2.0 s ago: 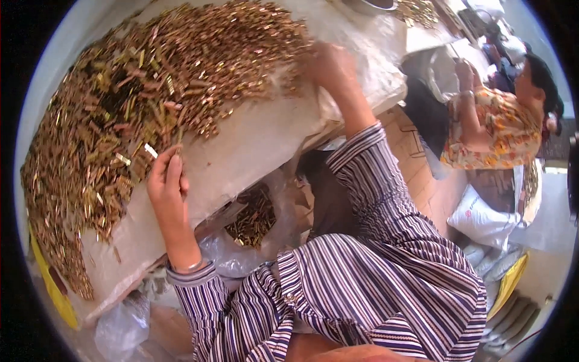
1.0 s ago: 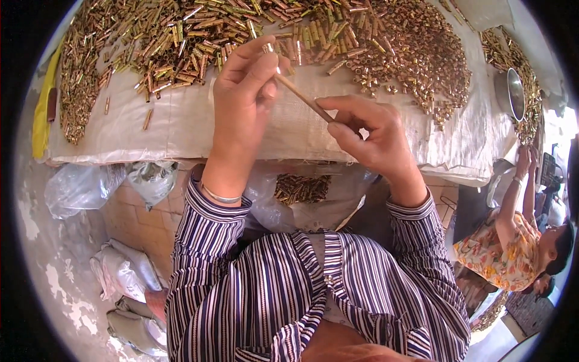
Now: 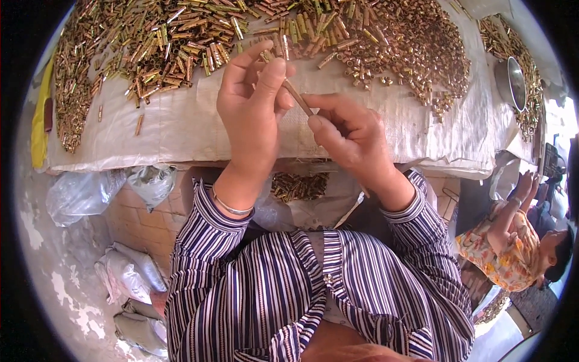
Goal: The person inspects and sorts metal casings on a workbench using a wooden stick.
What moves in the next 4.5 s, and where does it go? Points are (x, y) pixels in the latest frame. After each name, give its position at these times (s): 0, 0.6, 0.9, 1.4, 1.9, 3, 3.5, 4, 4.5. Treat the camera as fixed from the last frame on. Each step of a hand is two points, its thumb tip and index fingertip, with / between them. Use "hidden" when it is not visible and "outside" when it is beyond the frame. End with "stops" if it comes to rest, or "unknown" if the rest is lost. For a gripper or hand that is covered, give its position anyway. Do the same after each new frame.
thin wooden stick: (314, 118) (311, 117) (310, 118) (311, 117) (313, 113) hidden (465, 100) (467, 105) (467, 105)
brass-coloured metal casing: (268, 57) (268, 57) (267, 58) (267, 58) (268, 53) hidden (261, 46) hidden hidden
left hand: (279, 62)/(271, 47) (285, 65)/(271, 47) (286, 66)/(271, 46) (287, 66)/(271, 49) (292, 64)/(272, 43) (250, 50)/(250, 40) (256, 50)/(264, 31) (266, 56)/(272, 53) (292, 61)/(295, 57)
right hand: (314, 125)/(308, 102) (310, 122)/(303, 104) (309, 124)/(304, 105) (309, 126)/(304, 105) (312, 117)/(305, 97) (374, 91)/(372, 69) (472, 84)/(481, 80) (343, 101)/(340, 98) (351, 110)/(345, 103)

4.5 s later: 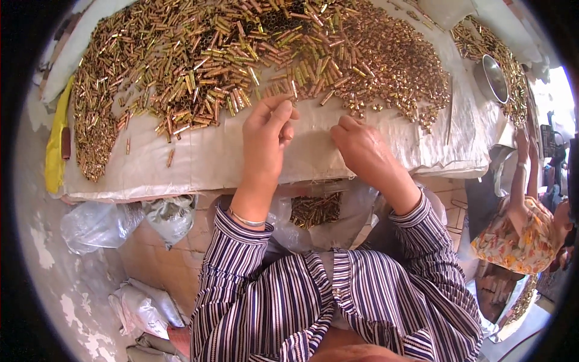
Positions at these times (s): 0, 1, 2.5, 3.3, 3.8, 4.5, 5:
brass-coloured metal casing: hidden (325, 118) (291, 130) hidden hidden hidden hidden
brass-coloured metal casing: hidden hidden hidden (320, 104) (332, 111) (331, 118) (328, 120)
left hand: (288, 104)/(291, 100) (318, 118)/(322, 115) (297, 96)/(301, 104) (315, 105)/(311, 106) (322, 110)/(324, 114) (319, 111)/(322, 121) (318, 112)/(320, 122)
right hand: (343, 139)/(338, 134) (338, 122)/(334, 114) (353, 118)/(359, 112) (353, 116)/(354, 107) (350, 109)/(344, 111) (347, 113)/(344, 116) (343, 113)/(340, 118)

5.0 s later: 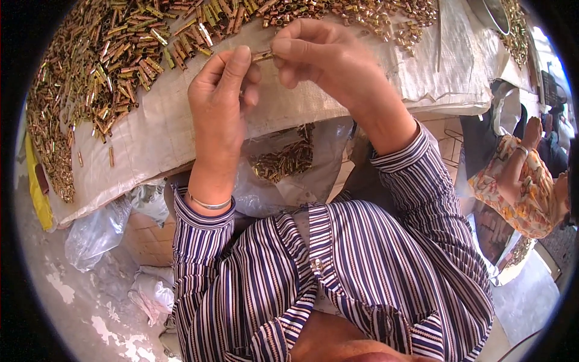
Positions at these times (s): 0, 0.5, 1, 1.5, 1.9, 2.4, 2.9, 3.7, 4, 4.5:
brass-coloured metal casing: (261, 56) (259, 56) (226, 55) hidden hidden hidden hidden hidden hidden hidden
brass-coloured metal casing: hidden hidden hidden hidden hidden (241, 31) (245, 37) (254, 48) (255, 53) hidden
small metal cone nut: hidden hidden hidden hidden hidden (279, 33) (273, 38) (263, 48) (264, 51) hidden
left hand: (243, 50)/(253, 61) (239, 51)/(252, 58) (212, 45)/(230, 54) (224, 21)/(226, 27) (246, 28)/(233, 29) (258, 29)/(241, 23) (258, 25)/(244, 18) (241, 45)/(247, 44) (241, 48)/(247, 51) (213, 45)/(225, 59)
right hand: (278, 43)/(279, 49) (281, 37)/(270, 52) (301, 44)/(301, 34) (298, 50)/(290, 35) (294, 46)/(291, 33) (287, 35)/(289, 25) (288, 24)/(284, 21) (272, 49)/(270, 43) (274, 52)/(272, 47) (272, 64)/(259, 52)

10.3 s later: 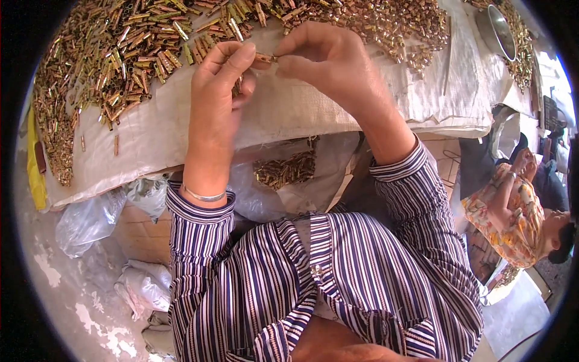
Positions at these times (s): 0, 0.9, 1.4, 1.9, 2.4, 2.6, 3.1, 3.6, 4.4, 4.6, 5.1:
brass-coloured metal casing: (262, 58) (270, 61) (274, 65) (274, 65) (280, 71) (277, 72) (282, 90) (273, 66) (263, 67) (266, 72) (282, 131)
left hand: (251, 47)/(248, 53) (257, 52)/(260, 57) (260, 54)/(262, 61) (259, 54)/(260, 61) (258, 59)/(269, 67) (260, 59)/(268, 67) (267, 71)/(269, 75) (267, 55)/(264, 64) (254, 58)/(252, 66) (251, 61)/(254, 69) (310, 132)/(300, 125)
right hand: (282, 63)/(280, 53) (291, 63)/(290, 52) (295, 66)/(295, 58) (293, 65)/(295, 58) (295, 72)/(295, 72) (295, 62)/(290, 68) (330, 37)/(336, 36) (289, 73)/(285, 72) (301, 68)/(298, 73) (314, 56)/(314, 51) (348, 40)/(353, 35)

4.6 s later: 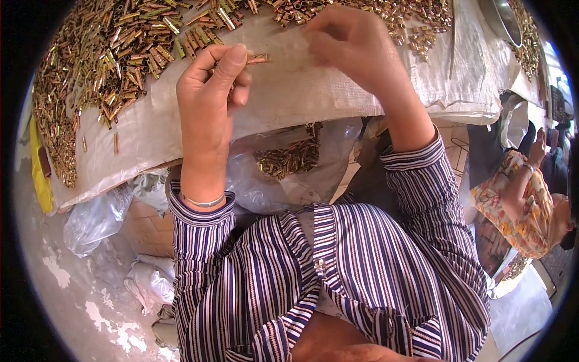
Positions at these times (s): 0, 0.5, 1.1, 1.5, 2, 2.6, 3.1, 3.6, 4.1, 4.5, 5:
brass-coloured metal casing: (257, 59) (278, 119) hidden hidden hidden hidden hidden hidden hidden hidden hidden
brass-coloured metal casing: hidden hidden hidden hidden hidden (270, 40) (263, 50) (261, 66) (228, 45) hidden hidden
small metal cone nut: hidden hidden hidden hidden hidden (279, 38) (271, 46) hidden hidden hidden hidden
left hand: (239, 48)/(245, 57) (307, 119)/(297, 112) (230, 13)/(215, 3) (214, 24)/(208, 9) (244, 28)/(248, 16) (257, 42)/(263, 41) (250, 50)/(256, 54) (247, 55)/(255, 67) (218, 28)/(231, 33) (243, 20)/(222, 13) (253, 32)/(252, 14)
right hand: (308, 40)/(309, 35) (345, 23)/(350, 17) (331, 28)/(336, 22) (283, 38)/(283, 29) (274, 37)/(269, 32) (287, 32)/(286, 36) (279, 36)/(279, 45) (277, 53)/(268, 63) (308, 26)/(313, 16) (315, 29)/(308, 19) (306, 27)/(304, 17)

